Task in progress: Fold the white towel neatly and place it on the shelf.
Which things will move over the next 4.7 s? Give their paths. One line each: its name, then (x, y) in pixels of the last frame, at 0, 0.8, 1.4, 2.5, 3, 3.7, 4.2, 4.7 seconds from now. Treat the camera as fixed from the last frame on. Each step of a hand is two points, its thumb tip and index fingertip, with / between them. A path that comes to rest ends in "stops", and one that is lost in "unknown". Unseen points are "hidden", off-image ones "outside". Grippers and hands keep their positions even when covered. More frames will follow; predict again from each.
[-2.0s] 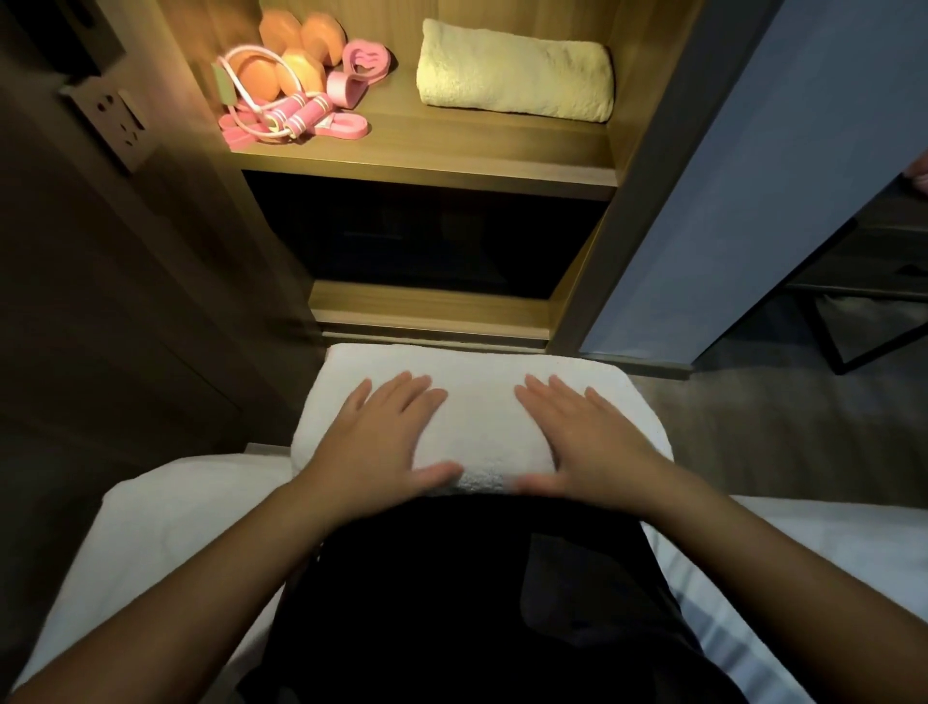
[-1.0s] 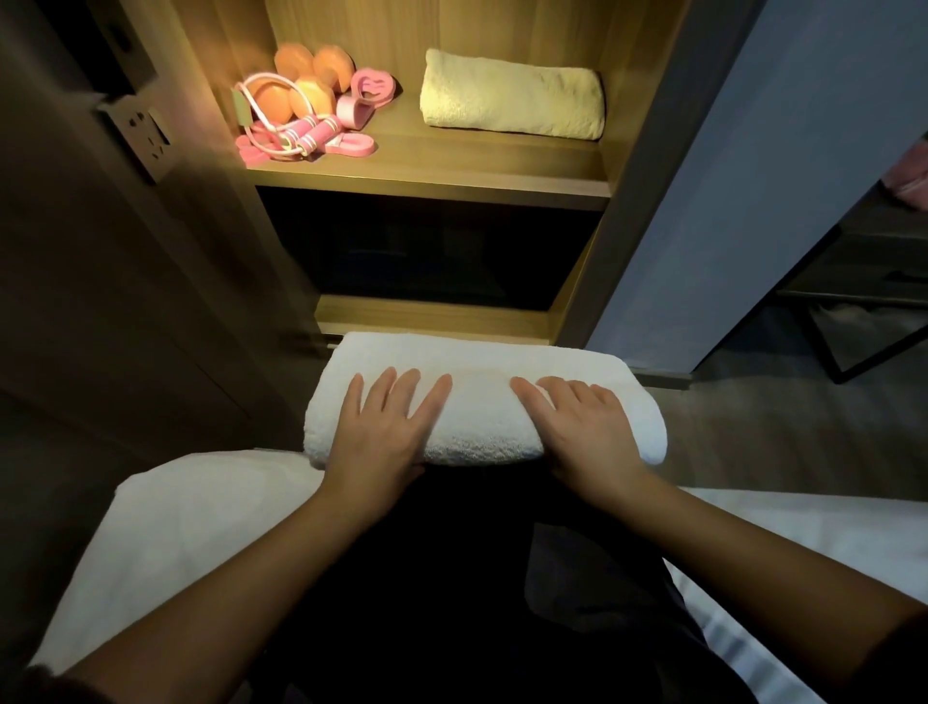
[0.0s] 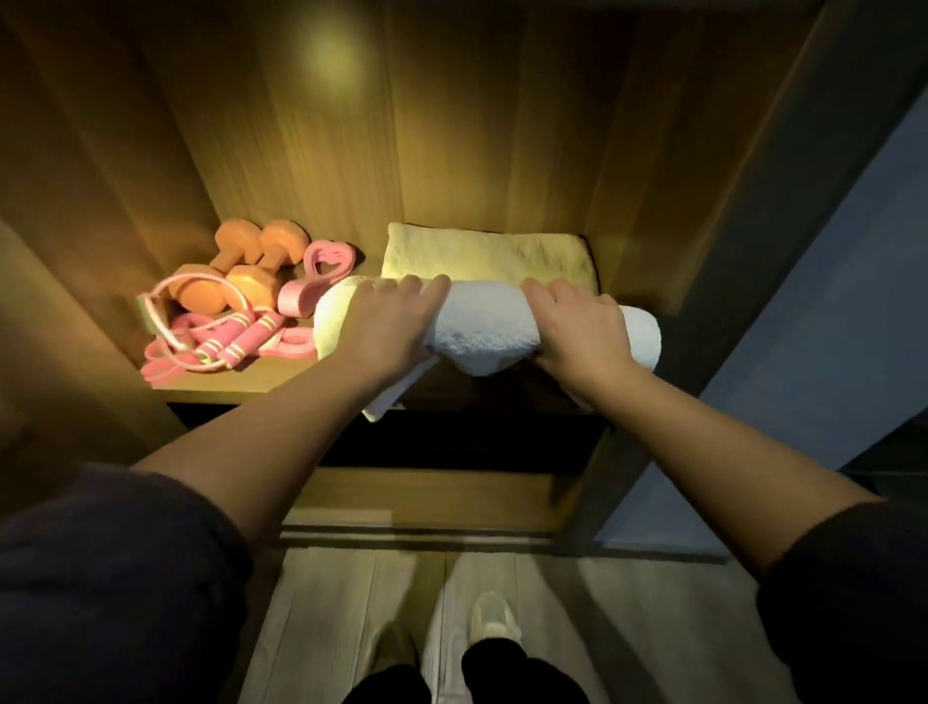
left hand: (437, 346)/(435, 285) (391, 399)/(420, 334) (387, 373)/(408, 331) (417, 316)/(381, 292) (448, 319)/(427, 286) (459, 326)/(439, 302) (463, 322)/(432, 294) (418, 314)/(386, 291)
right hand: (537, 344)/(528, 287) (558, 383)/(536, 340) (571, 370)/(541, 320) (519, 317)/(554, 296) (531, 323)/(547, 297) (516, 328)/(523, 311) (543, 332)/(567, 311) (527, 334)/(528, 305)

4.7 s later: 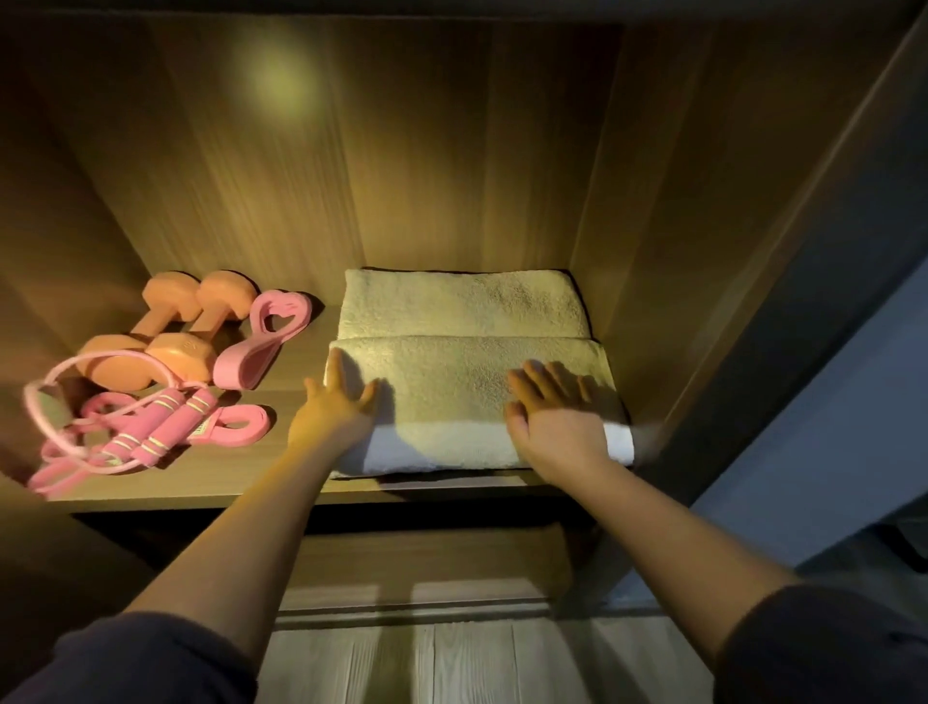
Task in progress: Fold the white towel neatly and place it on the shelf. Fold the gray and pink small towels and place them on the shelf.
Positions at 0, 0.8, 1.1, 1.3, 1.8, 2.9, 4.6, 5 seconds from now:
left hand: (382, 382)/(344, 353) (449, 394)/(441, 346) (448, 350)/(434, 296) (498, 374)/(486, 308) outside/(908, 473) outside unknown
right hand: (512, 401)/(511, 363) (499, 386)/(504, 349) (489, 358)/(493, 342) (559, 387)/(546, 323) outside outside unknown

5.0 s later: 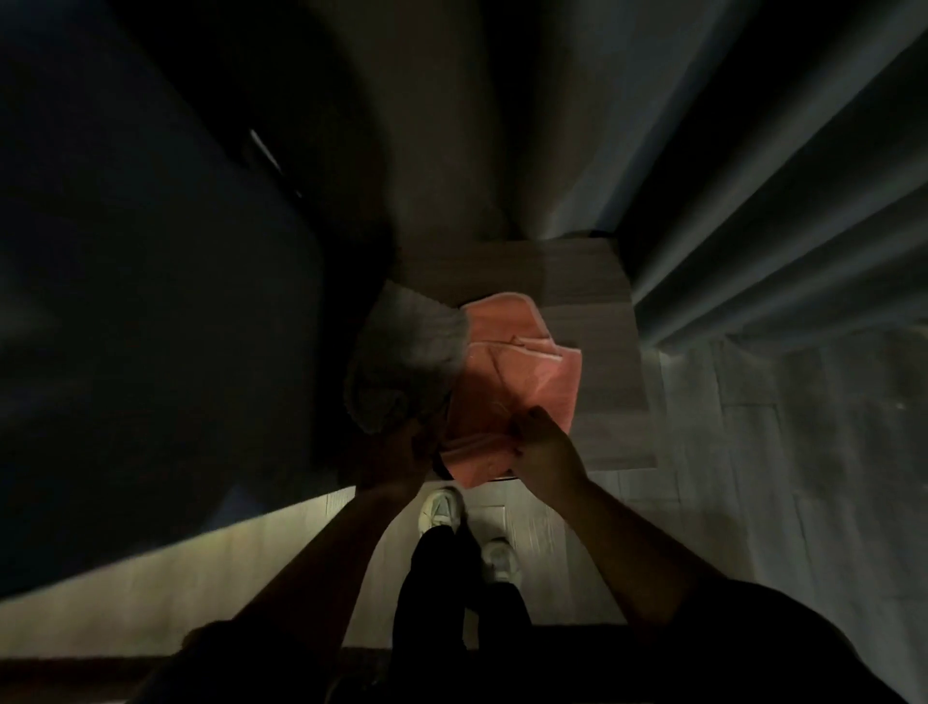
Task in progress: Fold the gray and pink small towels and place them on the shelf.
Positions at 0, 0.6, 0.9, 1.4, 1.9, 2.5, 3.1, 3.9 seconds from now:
small gray textured towel: (406, 360) (370, 700) outside outside outside outside outside outside
small pink towel: (508, 385) (445, 565) outside outside outside outside outside outside
left hand: (435, 435)/(424, 432) (404, 608)/(390, 596) outside outside outside outside outside outside
right hand: (512, 445)/(504, 420) (468, 570)/(468, 560) (308, 674)/(310, 677) outside outside outside outside outside

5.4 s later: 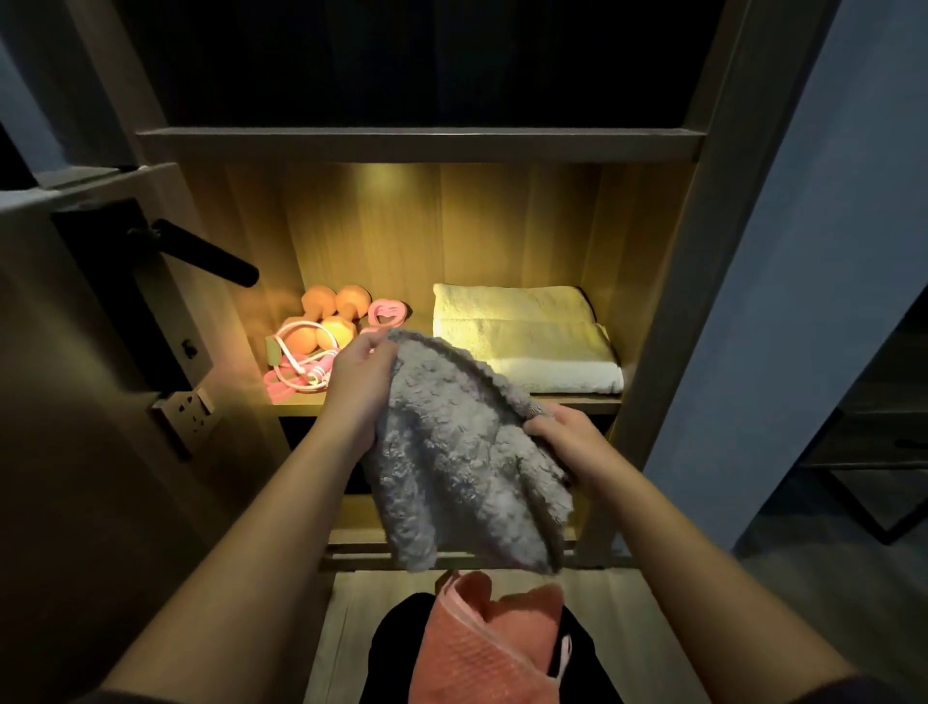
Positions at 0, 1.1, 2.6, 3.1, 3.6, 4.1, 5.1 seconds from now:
small gray textured towel: (464, 450) (458, 470) (502, 474) (508, 432) (505, 337) (506, 345) (512, 343)
left hand: (397, 340)/(411, 336) (449, 374)/(453, 391) (438, 469)/(434, 464) (431, 403)/(425, 397) (447, 309)/(436, 305) (445, 326)/(441, 336) (455, 359)/(451, 357)
right hand: (518, 427)/(513, 430) (486, 405)/(474, 409) (555, 408)/(541, 419) (583, 375)/(581, 363) (558, 299)/(567, 299) (543, 341)/(560, 324) (578, 342)/(582, 332)

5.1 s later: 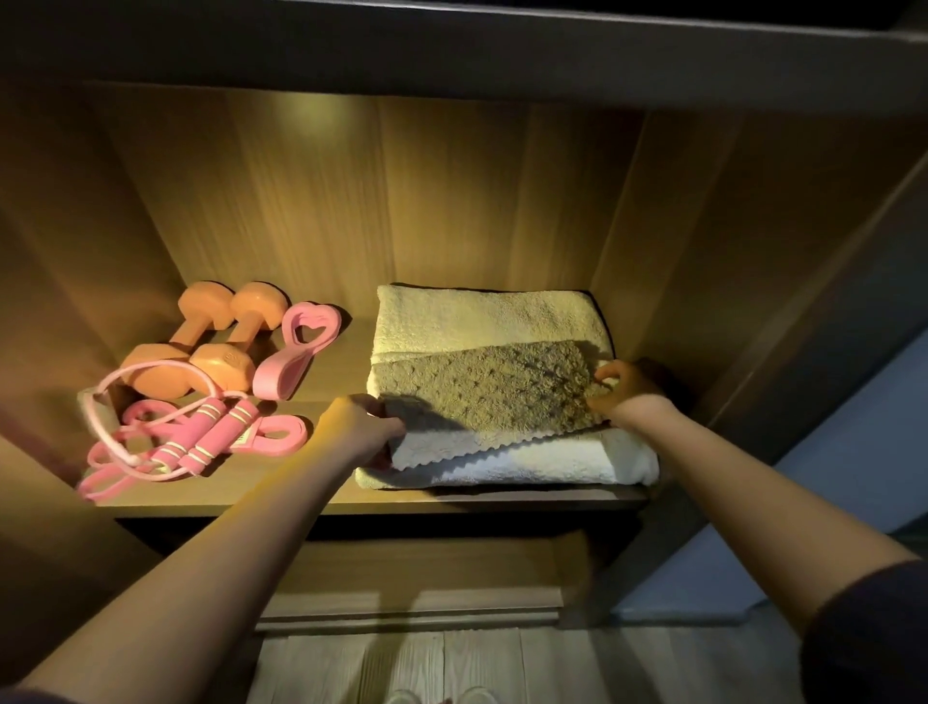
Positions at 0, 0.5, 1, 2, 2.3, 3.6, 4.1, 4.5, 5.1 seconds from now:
small gray textured towel: (490, 398) (494, 404) (484, 385) (460, 531) (472, 507) (483, 411) (496, 404) (495, 404) (477, 410)
left hand: (398, 432)/(392, 425) (417, 369)/(406, 365) (389, 346)/(387, 347) (182, 415)/(243, 471) (227, 416)/(278, 430) (476, 392)/(465, 355) (474, 399)/(462, 357) (474, 400)/(462, 356) (448, 393)/(421, 353)
right hand: (590, 395)/(596, 374) (551, 355)/(532, 329) (541, 337)/(551, 320) (684, 369)/(645, 406) (674, 391)/(641, 417) (485, 394)/(488, 363) (579, 399)/(590, 417) (583, 405)/(612, 392) (492, 390)/(508, 358)

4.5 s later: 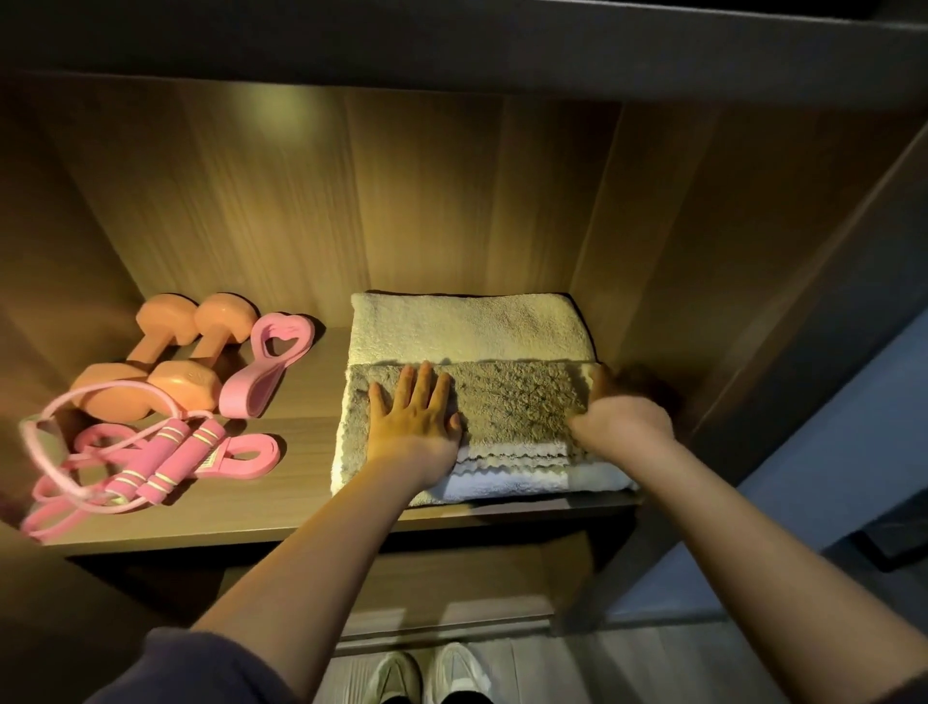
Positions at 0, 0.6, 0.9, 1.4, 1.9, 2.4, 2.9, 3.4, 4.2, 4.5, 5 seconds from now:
small gray textured towel: (478, 412) (460, 419) (452, 415) (461, 416) (475, 397) (536, 406) (533, 410) (525, 418) outside outside outside
left hand: (457, 409)/(442, 363) (429, 403)/(399, 362) (409, 378)/(386, 348) (395, 371)/(389, 369) (443, 341)/(445, 348) (499, 384)/(515, 360) (485, 371)/(473, 331) (486, 416)/(487, 352) outside outside outside
right hand: (569, 409)/(598, 394) (475, 397)/(491, 364) (473, 388)/(483, 353) (451, 407)/(456, 368) (503, 331)/(480, 359) (560, 375)/(560, 381) (554, 372)/(550, 379) (559, 400)/(555, 373) (522, 649)/(497, 645) (498, 664)/(467, 663) (477, 684)/outside

